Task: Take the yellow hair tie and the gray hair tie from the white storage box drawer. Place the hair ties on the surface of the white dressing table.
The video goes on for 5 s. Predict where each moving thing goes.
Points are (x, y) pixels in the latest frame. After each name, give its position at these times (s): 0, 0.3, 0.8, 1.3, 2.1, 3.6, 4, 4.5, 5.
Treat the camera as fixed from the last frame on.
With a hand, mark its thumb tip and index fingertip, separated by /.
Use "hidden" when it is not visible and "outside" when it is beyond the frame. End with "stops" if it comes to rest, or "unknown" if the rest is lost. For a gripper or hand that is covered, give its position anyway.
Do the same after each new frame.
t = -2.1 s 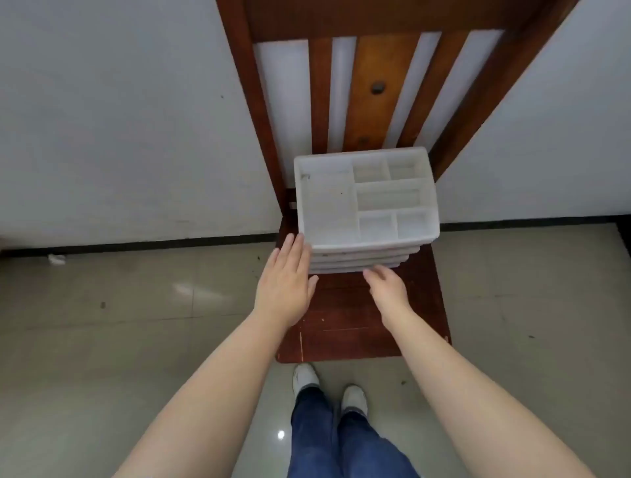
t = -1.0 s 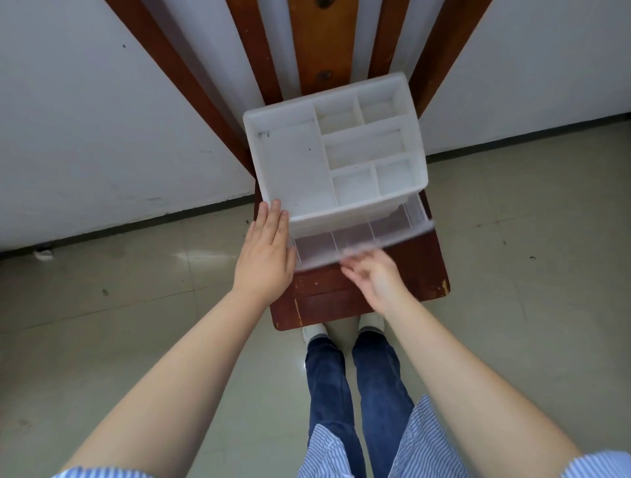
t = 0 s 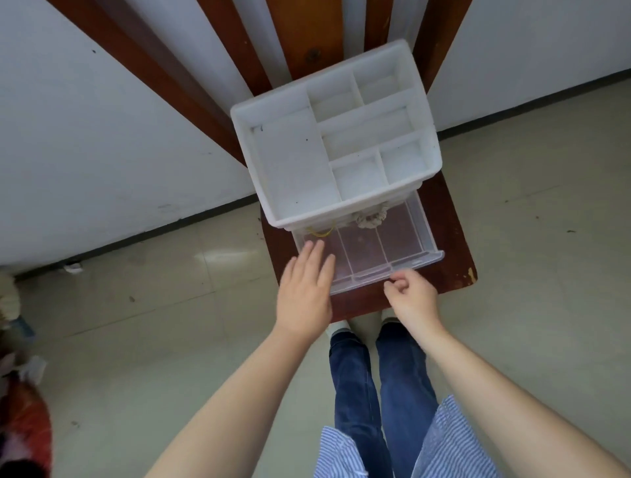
clear plastic drawer: (370, 251) (366, 250) (366, 250) (353, 226) hidden hidden hidden hidden hidden
yellow hair tie: (320, 232) (318, 233) (345, 251) (327, 279) hidden hidden hidden hidden hidden
gray scrunchie hair tie: (371, 217) (367, 218) (399, 303) (366, 228) outside hidden hidden hidden outside
left hand: (311, 305)/(322, 269) (336, 255)/(335, 227) (334, 260)/(334, 260) (310, 265)/(314, 266) unknown
right hand: (386, 285)/(389, 276) (374, 224)/(368, 216) (396, 304)/(391, 284) (371, 225)/(367, 231) unknown

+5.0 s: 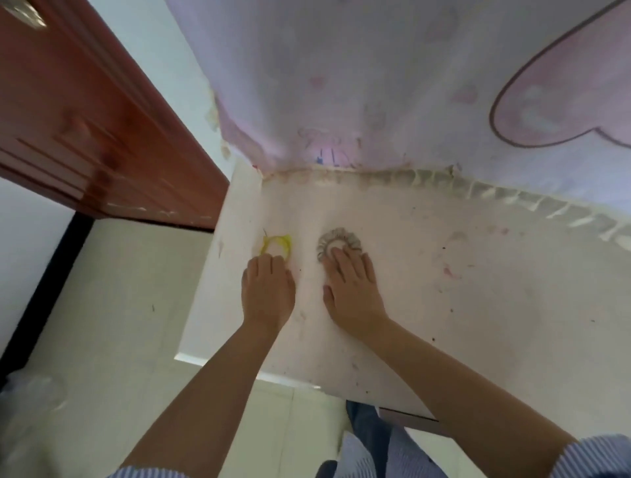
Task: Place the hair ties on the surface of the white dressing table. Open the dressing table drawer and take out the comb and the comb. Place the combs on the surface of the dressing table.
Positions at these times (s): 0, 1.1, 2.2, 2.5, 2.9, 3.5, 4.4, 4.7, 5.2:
wooden drawer with lilac front: hidden (601, 450) outside stops
teal wide-tooth comb: hidden hidden (586, 426) (586, 426) (561, 457) (529, 452) (505, 463) (406, 319) (420, 305)
teal rat-tail comb: hidden hidden outside outside outside outside outside (510, 362) (500, 334)
left hand: (280, 300)/(277, 289) (482, 473)/(489, 435) outside (537, 466)/(536, 423) (562, 466)/(563, 429) (530, 475)/(521, 436) outside/(479, 436) (406, 348)/(392, 316) (495, 436)/(493, 411)
right hand: (329, 292)/(329, 268) outside/(570, 454) outside/(583, 461) outside/(583, 466) outside outside outside/(611, 448) (505, 369)/(486, 329) (603, 451)/(580, 417)

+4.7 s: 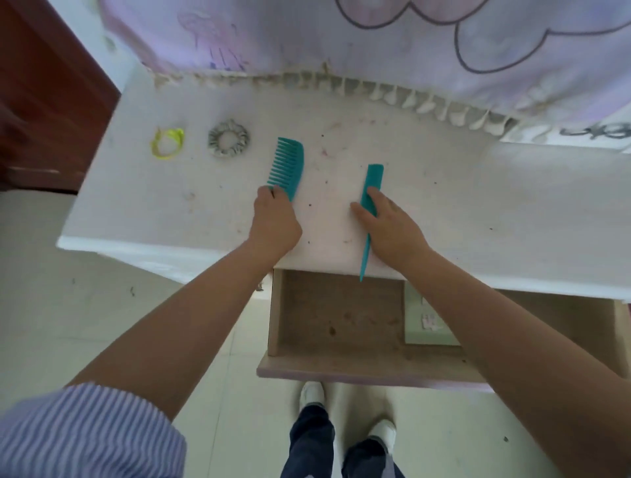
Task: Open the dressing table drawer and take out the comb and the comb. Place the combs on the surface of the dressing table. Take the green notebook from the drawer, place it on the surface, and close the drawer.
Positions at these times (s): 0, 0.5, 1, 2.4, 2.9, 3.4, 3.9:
wooden drawer with lilac front: (444, 350) (444, 350) (444, 350) (444, 350) (446, 354) (457, 318) (457, 293)
teal wide-tooth comb: (282, 184) (298, 180) stops
teal rat-tail comb: (370, 217) (363, 197) stops
green notebook: (434, 317) (434, 317) (445, 315) (461, 206) stops
left hand: (283, 210)/(273, 189) (348, 262)/(352, 249) (418, 328)/(411, 320) (423, 277)/(395, 236) (435, 378)/(424, 328) (466, 314)/(413, 269) (468, 271)/(408, 261)
right hand: (368, 226)/(353, 195) (431, 266)/(422, 253) (476, 321)/(481, 319) (492, 225)/(499, 206) (519, 399)/(496, 343) (520, 344)/(538, 279) (519, 316)/(539, 279)

